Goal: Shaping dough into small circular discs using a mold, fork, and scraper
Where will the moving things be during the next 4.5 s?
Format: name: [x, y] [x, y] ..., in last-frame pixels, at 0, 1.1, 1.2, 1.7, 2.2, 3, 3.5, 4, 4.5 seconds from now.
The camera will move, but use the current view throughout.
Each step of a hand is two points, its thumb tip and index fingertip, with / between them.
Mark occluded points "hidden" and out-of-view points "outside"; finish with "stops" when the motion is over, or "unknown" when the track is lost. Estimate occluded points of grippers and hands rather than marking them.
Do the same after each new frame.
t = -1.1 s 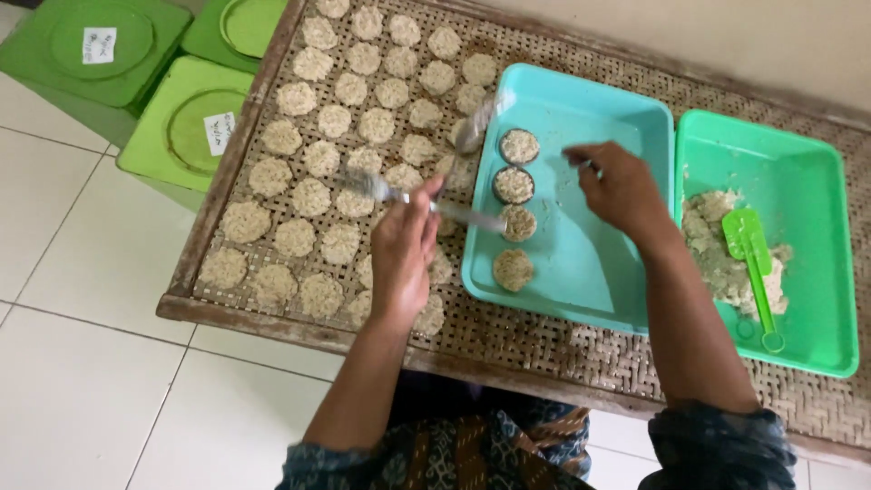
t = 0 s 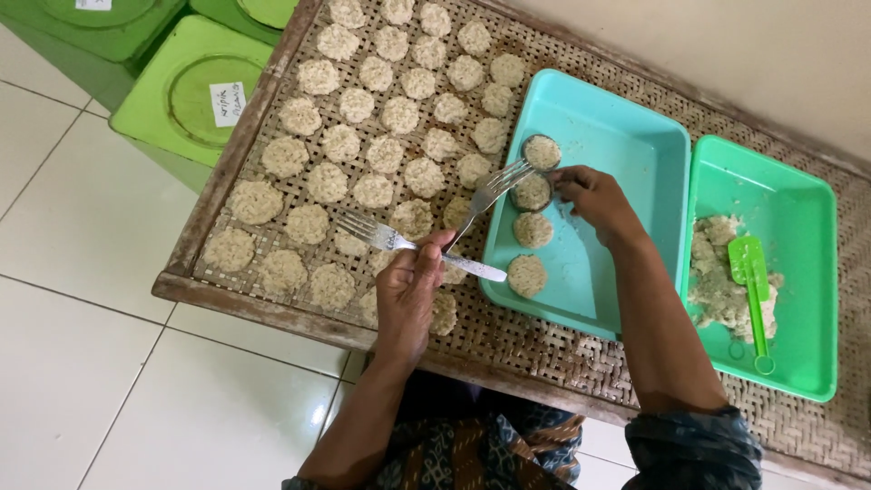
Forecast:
pair of metal forks: [446, 242] [442, 242] [444, 243] [467, 264] [576, 324] [582, 332] [581, 334] [579, 334] [570, 331]
green plastic scraper: [753, 293] [753, 293] [753, 293] [753, 293] [771, 304] [826, 353] [794, 345] [774, 340] [770, 344]
dark ring mold: [532, 192] [550, 122] stops
left hand: [432, 248]/[438, 286] [438, 258]/[452, 241] [438, 258]/[452, 243] [462, 278]/[473, 265] [571, 337]/[584, 325] [576, 346]/[586, 333] [575, 348]/[587, 333] [575, 347]/[586, 335] [567, 346]/[577, 331]
right hand: [562, 187]/[553, 177] [578, 122]/[577, 119] [577, 123]/[576, 117] [670, 171]/[668, 150] [781, 364]/[802, 362] outside [855, 401]/[832, 369] [826, 386]/[801, 356] [838, 398]/[806, 363]

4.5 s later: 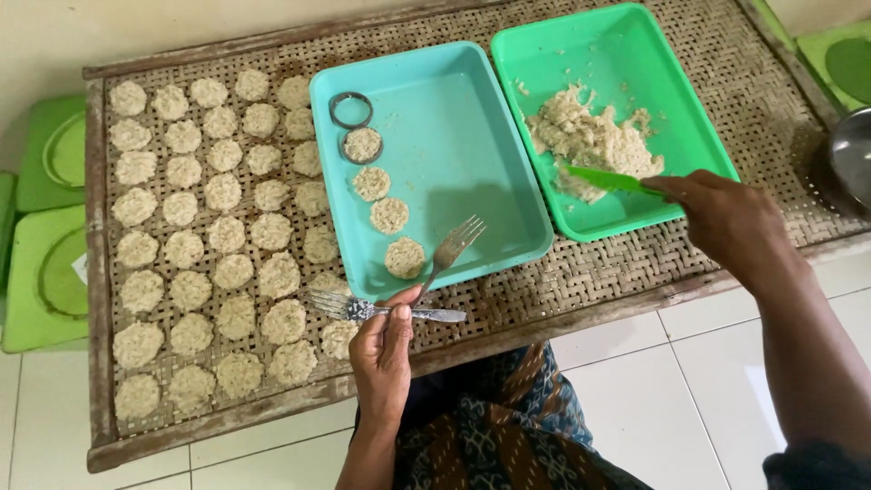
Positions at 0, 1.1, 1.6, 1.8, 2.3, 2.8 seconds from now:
green plastic scraper: [621, 182] [670, 153] [621, 182] [626, 179] [609, 188] [629, 172]
right hand: [689, 196]/[651, 182] [717, 196]/[702, 187] [688, 214]/[656, 198] [694, 208]/[660, 193] [690, 210]/[659, 197] [695, 207]/[669, 184]

